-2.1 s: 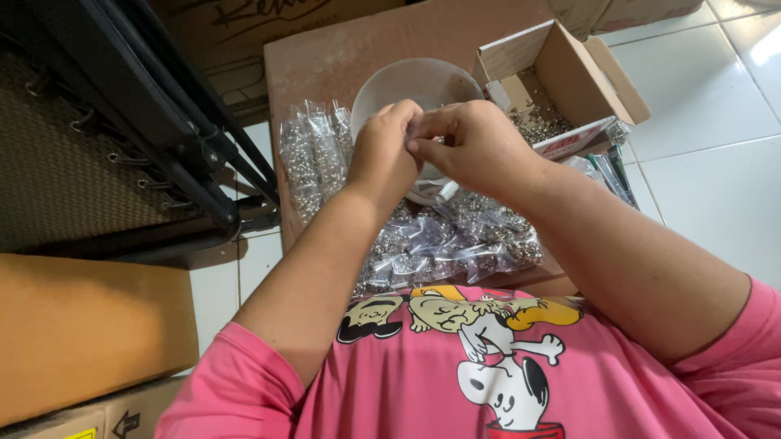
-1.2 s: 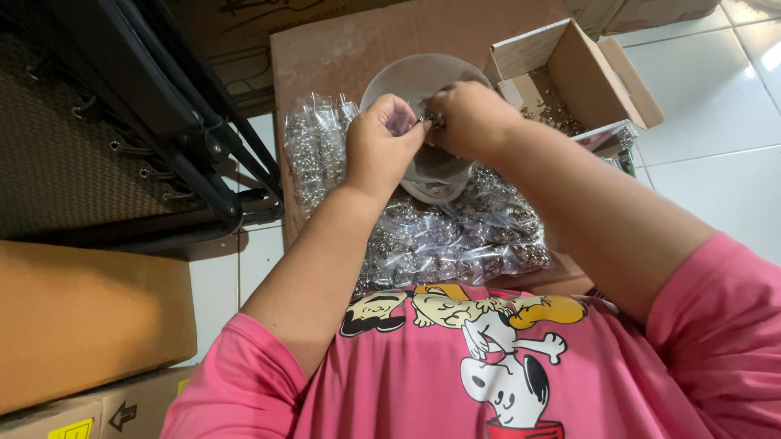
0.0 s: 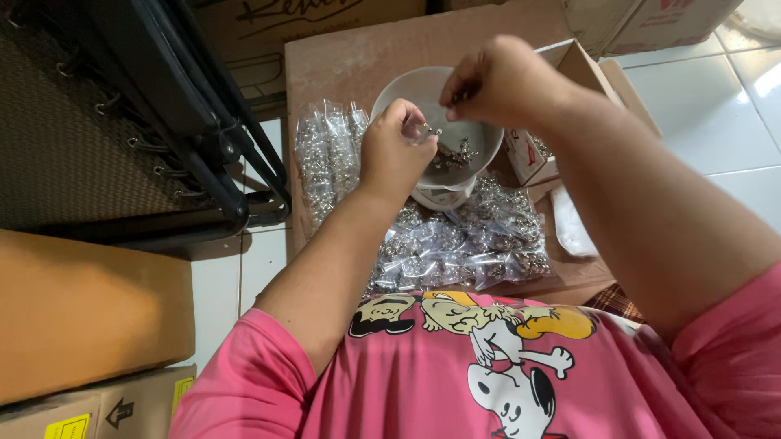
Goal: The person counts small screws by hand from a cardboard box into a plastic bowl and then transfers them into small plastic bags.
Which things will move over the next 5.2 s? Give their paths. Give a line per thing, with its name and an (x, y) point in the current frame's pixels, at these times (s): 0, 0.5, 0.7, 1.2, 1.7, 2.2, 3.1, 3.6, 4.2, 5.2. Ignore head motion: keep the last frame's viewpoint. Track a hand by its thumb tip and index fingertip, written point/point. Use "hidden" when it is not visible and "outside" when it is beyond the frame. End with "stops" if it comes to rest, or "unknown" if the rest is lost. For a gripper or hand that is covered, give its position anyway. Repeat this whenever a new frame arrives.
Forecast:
small clear plastic bag: (416, 130) (421, 123) (420, 125) (420, 129) (408, 129) (413, 133) (389, 130) (391, 133) (402, 139) (420, 137)
left hand: (431, 139)/(421, 128) (440, 138)/(421, 130) (442, 139)/(422, 131) (441, 134)/(427, 130) (428, 135)/(411, 129) (432, 138)/(418, 130) (411, 128)/(394, 125) (411, 133)/(395, 128) (420, 141)/(405, 135) (438, 146)/(424, 126)
right hand: (449, 117)/(444, 105) (428, 115)/(423, 103) (430, 110)/(421, 99) (414, 90)/(415, 86) (445, 161)/(440, 152) (460, 105)/(451, 111) (423, 124)/(418, 108) (426, 168)/(427, 163) (453, 157)/(446, 159) (430, 127)/(425, 121)

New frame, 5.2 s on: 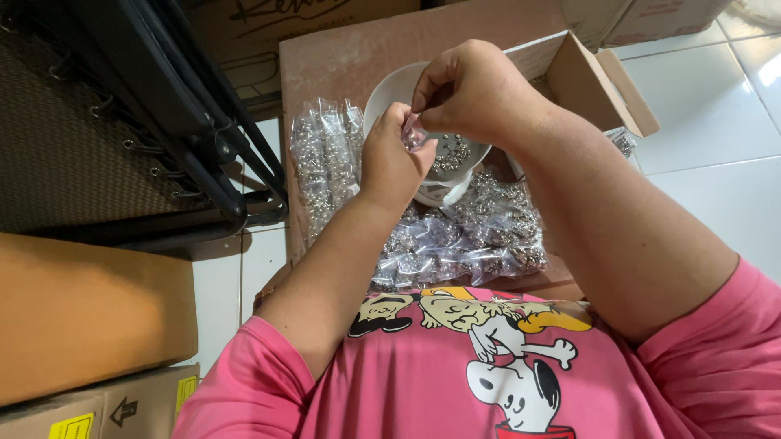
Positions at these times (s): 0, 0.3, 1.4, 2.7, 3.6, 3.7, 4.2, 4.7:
left hand: (432, 142)/(418, 123) (419, 139)/(408, 128) (421, 143)/(407, 129) (430, 141)/(417, 130) (424, 135)/(405, 132) (424, 137)/(406, 133) (420, 144)/(407, 126) (425, 147)/(412, 129)
right hand: (423, 123)/(417, 118) (454, 147)/(445, 134) (446, 156)/(442, 157) (436, 118)/(423, 120) (440, 97)/(430, 99) (451, 136)/(441, 128) (465, 156)/(449, 153) (435, 115)/(428, 110)

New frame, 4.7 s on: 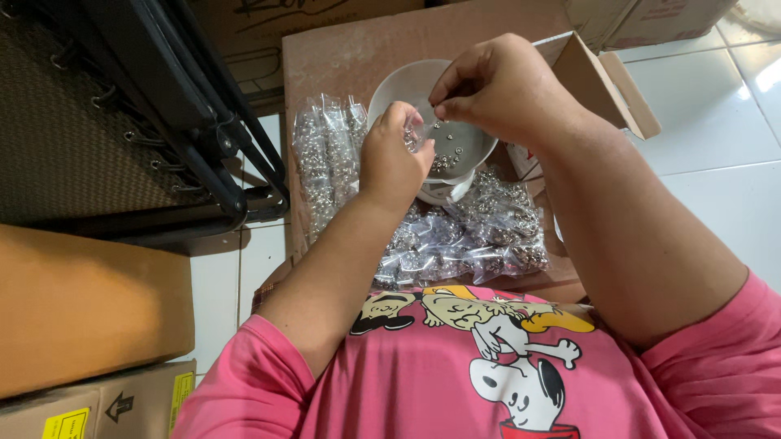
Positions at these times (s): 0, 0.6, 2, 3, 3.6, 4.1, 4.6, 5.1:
small clear plastic bag: (415, 133) (424, 132) (398, 133) (416, 134) (408, 138) (409, 140) (411, 140) (418, 137)
left hand: (429, 144)/(417, 126) (427, 144)/(421, 126) (414, 136)/(399, 119) (428, 144)/(415, 123) (416, 141)/(409, 123) (417, 145)/(409, 125) (419, 145)/(409, 125) (430, 143)/(418, 122)
right hand: (441, 112)/(434, 106) (444, 113)/(436, 103) (430, 147)/(435, 141) (428, 114)/(425, 107) (456, 157)/(446, 155) (448, 161)/(451, 157) (441, 156)/(443, 148) (442, 118)/(430, 112)

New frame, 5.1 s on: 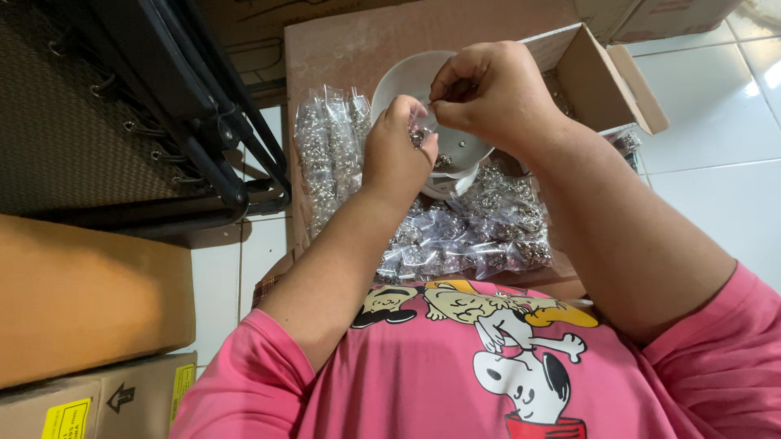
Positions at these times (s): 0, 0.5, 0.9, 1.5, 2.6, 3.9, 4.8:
left hand: (433, 137)/(422, 116) (431, 136)/(423, 119) (416, 131)/(409, 115) (417, 134)/(407, 118) (428, 137)/(420, 117) (417, 135)/(412, 119) (427, 136)/(416, 119)
right hand: (447, 112)/(435, 105) (461, 120)/(439, 119) (459, 118)/(448, 111) (445, 153)/(441, 154) (424, 114)/(424, 110) (462, 123)/(448, 126) (447, 105)/(425, 104)

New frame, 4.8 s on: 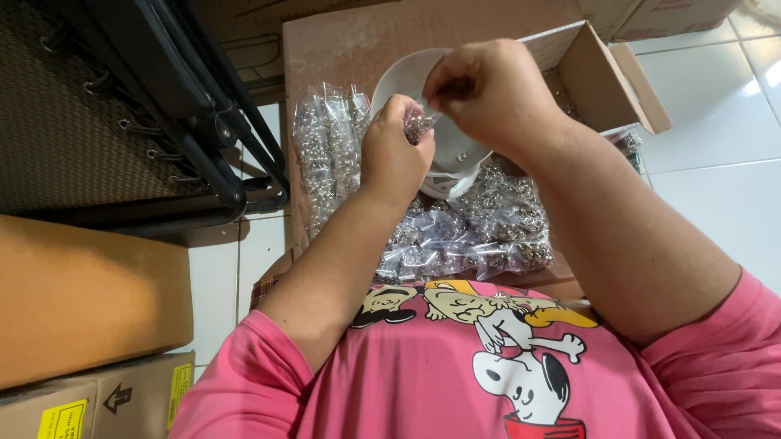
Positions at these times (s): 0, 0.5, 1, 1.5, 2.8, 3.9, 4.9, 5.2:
small clear plastic bag: (419, 126) (404, 127) (402, 127) (408, 130) (436, 176) (448, 193) (398, 223) (405, 216)
left hand: (428, 133)/(417, 116) (415, 129)/(404, 114) (413, 130)/(402, 115) (420, 134)/(412, 121) (457, 195)/(455, 163) (275, 274)/(269, 266) (286, 300)/(287, 302) (275, 300)/(278, 302)
right hand: (448, 102)/(426, 101) (454, 162)/(442, 147) (432, 158)/(424, 162) (445, 95)/(444, 93) (448, 174)/(458, 171) (459, 204)/(458, 192) (394, 236)/(396, 213) (410, 205)/(412, 189)

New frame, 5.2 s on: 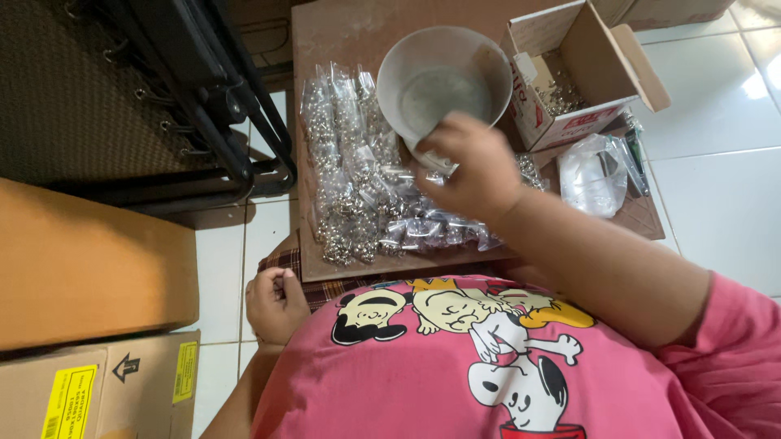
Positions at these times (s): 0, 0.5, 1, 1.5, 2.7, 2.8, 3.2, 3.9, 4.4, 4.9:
right hand: (418, 171)/(420, 155) (558, 100)/(537, 86) (557, 115)/(544, 118) (548, 106)/(537, 108) (455, 99)/(435, 107) (453, 101)/(435, 108) (450, 108)/(432, 107) (560, 105)/(537, 101) (561, 109)/(539, 115) (556, 114)/(533, 127)

